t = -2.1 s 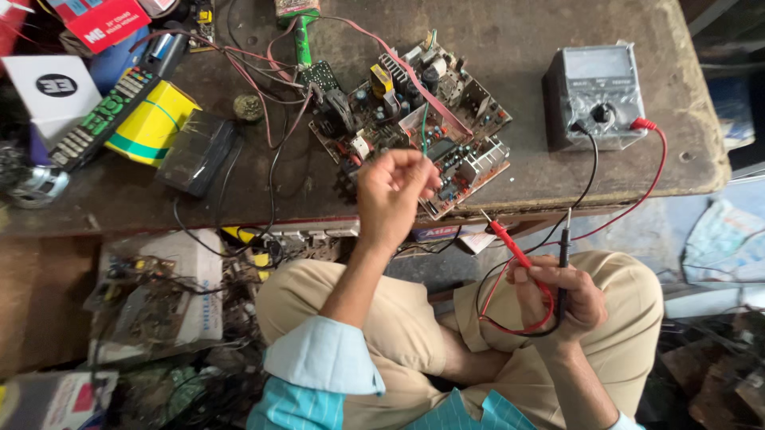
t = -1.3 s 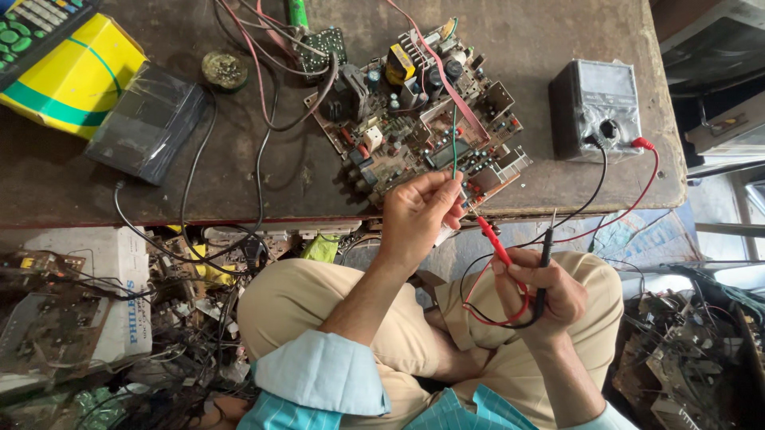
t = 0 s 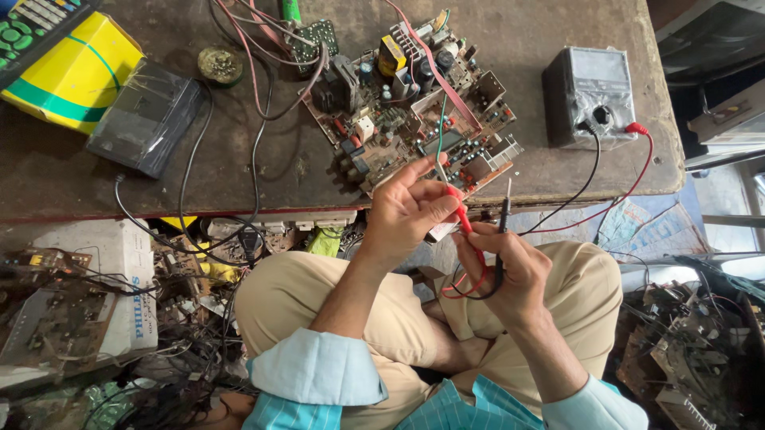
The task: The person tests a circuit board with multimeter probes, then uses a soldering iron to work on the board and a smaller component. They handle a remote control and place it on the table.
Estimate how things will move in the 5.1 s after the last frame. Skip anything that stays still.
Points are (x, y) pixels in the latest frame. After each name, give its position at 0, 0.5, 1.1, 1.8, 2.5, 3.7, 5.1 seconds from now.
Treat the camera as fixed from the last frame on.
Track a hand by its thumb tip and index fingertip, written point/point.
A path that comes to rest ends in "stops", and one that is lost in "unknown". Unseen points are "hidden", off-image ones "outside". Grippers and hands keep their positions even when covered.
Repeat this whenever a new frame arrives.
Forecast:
red multimeter probe: (461, 213) (439, 215) (439, 221) (436, 223) (435, 226) (365, 196) (493, 223)
black multimeter probe: (503, 222) (535, 199) (511, 190) (518, 190) (514, 195) (434, 221) (466, 249)
green wire on the circuit board: (441, 129) (430, 124) (432, 124) (435, 129) (439, 128) (416, 109) (429, 96)
left hand: (451, 201)/(444, 155) (433, 192)/(422, 149) (432, 199)/(417, 151) (433, 203)/(420, 156) (436, 201)/(435, 155) (377, 168)/(390, 130) (419, 148)/(433, 133)
right hand: (458, 238)/(476, 237) (535, 199)/(514, 213) (511, 194)/(503, 220) (534, 186)/(524, 216) (530, 195)/(522, 223) (411, 211)/(407, 197) (480, 252)/(465, 258)

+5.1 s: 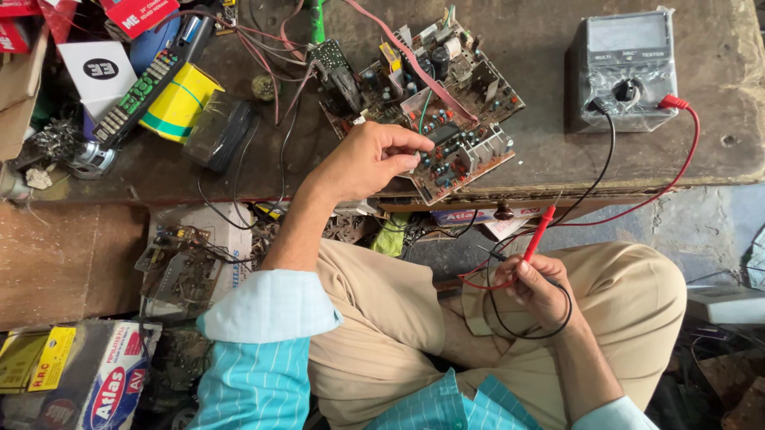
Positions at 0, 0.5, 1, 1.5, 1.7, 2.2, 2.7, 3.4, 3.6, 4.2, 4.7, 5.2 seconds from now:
red multimeter probe: (539, 234) (537, 231) (539, 228) (539, 229) (538, 230) (539, 229) (538, 230) (540, 234) (536, 233) (479, 249) (405, 194) (433, 189)
black multimeter probe: (508, 262) (508, 260) (508, 257) (507, 256) (506, 257) (506, 257) (505, 260) (505, 258) (508, 263) (536, 305) (545, 278) (537, 273)
green wire on the circuit board: (424, 112) (414, 115) (415, 115) (414, 116) (414, 113) (414, 120) (416, 121) (418, 124) (425, 118) (443, 157) (446, 146) (449, 137)
left hand: (419, 160)/(434, 146) (401, 160)/(410, 158) (401, 164)/(410, 157) (400, 169)/(407, 160) (401, 155)/(404, 145) (401, 159)/(391, 157) (395, 162)/(390, 154) (388, 159)/(392, 156) (401, 146)/(405, 146) (480, 236)/(493, 222) (417, 194)/(415, 179) (446, 191)/(443, 176)
right hand: (523, 265)/(508, 271) (523, 261)/(509, 266) (524, 260)/(508, 268) (523, 260)/(507, 267) (522, 260)/(507, 266) (523, 261)/(508, 266) (523, 264)/(508, 271) (522, 263)/(509, 265) (526, 268)/(510, 269) (511, 290)/(498, 288) (514, 271)/(514, 248) (511, 267)/(515, 254)

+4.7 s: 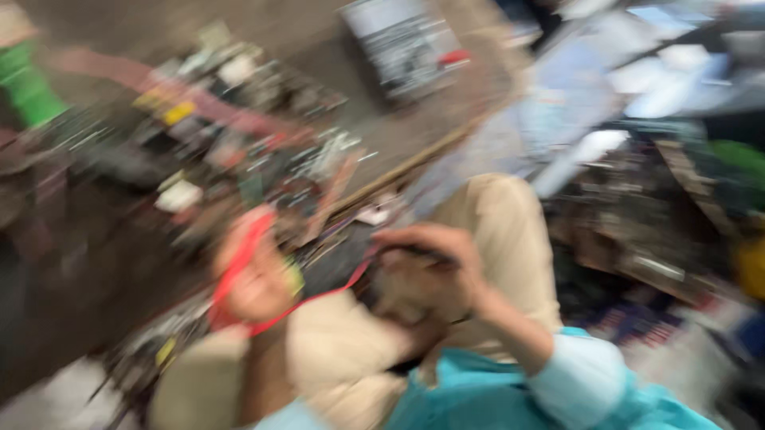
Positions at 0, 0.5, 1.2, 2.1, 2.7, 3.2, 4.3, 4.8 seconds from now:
red multimeter probe: (249, 242) (276, 222) (285, 220) (286, 222) (286, 221) (283, 220) (283, 221) (276, 218)
black multimeter probe: (418, 251) (411, 247) (403, 248) (356, 235) (364, 233) (363, 229) (348, 228) (360, 243)
left hand: (262, 234)/(250, 221) (290, 216)/(278, 203) (298, 218)/(287, 204) (299, 220)/(287, 211) (297, 219)/(286, 210) (297, 219)/(286, 210) (296, 221)/(285, 210) (288, 219)/(271, 198)
right hand: (392, 259)/(381, 238) (389, 253)/(385, 239) (377, 253)/(374, 239) (332, 236)/(329, 223) (342, 238)/(339, 225) (342, 234)/(339, 220) (326, 231)/(324, 219) (338, 241)/(336, 235)

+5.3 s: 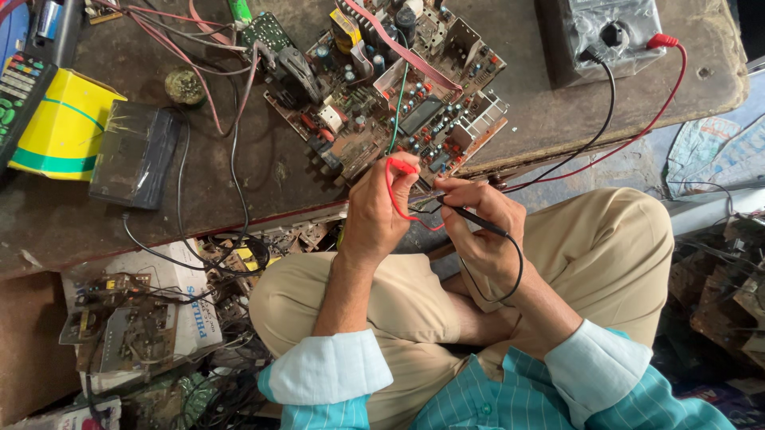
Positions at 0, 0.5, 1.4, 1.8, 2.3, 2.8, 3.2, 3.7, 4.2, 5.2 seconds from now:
black multimeter probe: (473, 217) (474, 215) (475, 217) (465, 213) (464, 207) (465, 205) (467, 208) (474, 215) (516, 189) (476, 202)
right hand: (448, 209)/(451, 203) (451, 207)/(452, 198) (451, 207)/(456, 204) (440, 200)/(444, 190) (439, 197)/(442, 185) (439, 196)/(442, 185) (440, 199)/(442, 187) (445, 201)/(448, 193) (488, 168)/(495, 163) (451, 189)/(455, 180)

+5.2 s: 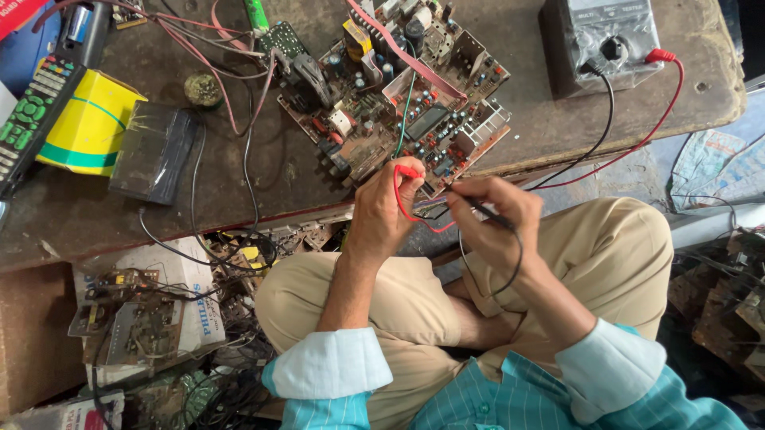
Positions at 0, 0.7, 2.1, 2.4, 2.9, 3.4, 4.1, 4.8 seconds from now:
red multimeter probe: (408, 172) (409, 172) (403, 168) (404, 168) (405, 169) (405, 170) (403, 171) (415, 245)
black multimeter probe: (480, 208) (468, 210) (479, 219) (476, 218) (475, 215) (480, 220) (519, 169) (543, 240)
green wire on the circuit board: (405, 113) (405, 115) (405, 111) (406, 111) (405, 112) (405, 112) (404, 114) (386, 121)
left hand: (420, 174)/(415, 167) (421, 176)/(414, 168) (418, 172)/(414, 167) (417, 174)/(412, 166) (418, 174)/(413, 166) (418, 174)/(413, 166) (419, 175)/(413, 170) (429, 229)/(426, 223)
right hand: (456, 195)/(460, 187) (445, 199)/(448, 193) (452, 204)/(457, 196) (450, 205)/(455, 195) (449, 203)/(452, 195) (453, 209)/(454, 198) (497, 147)/(501, 146) (525, 231)/(516, 222)

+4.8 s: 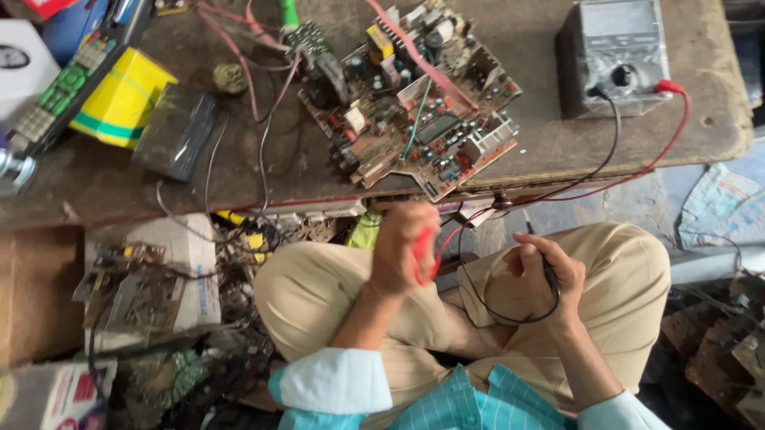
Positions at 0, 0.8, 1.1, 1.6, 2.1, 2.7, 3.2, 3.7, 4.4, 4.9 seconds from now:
red multimeter probe: (422, 242) (486, 256) (472, 273) (677, 288) (693, 275) (703, 272) (702, 269) (701, 269) (660, 250) (537, 144)
black multimeter probe: (541, 254) (498, 252) (488, 277) (446, 259) (448, 265) (451, 251) (453, 249) (452, 251) (442, 260) (381, 253)
left hand: (436, 230)/(435, 222) (467, 253)/(470, 225) (469, 265)/(475, 252) (467, 245)/(457, 256) (470, 246)/(457, 258) (447, 259)/(455, 231) (456, 250)/(457, 234) (461, 248)/(458, 234) (465, 247)/(464, 227) (399, 226)/(387, 207)
right hand: (526, 244)/(517, 235) (483, 257)/(482, 264) (468, 276)/(468, 275) (677, 270)/(652, 286) (699, 247)/(647, 267) (711, 251)/(646, 263) (709, 250)/(648, 263) (709, 251)/(648, 261) (726, 274)/(648, 245) (518, 145)/(517, 122)

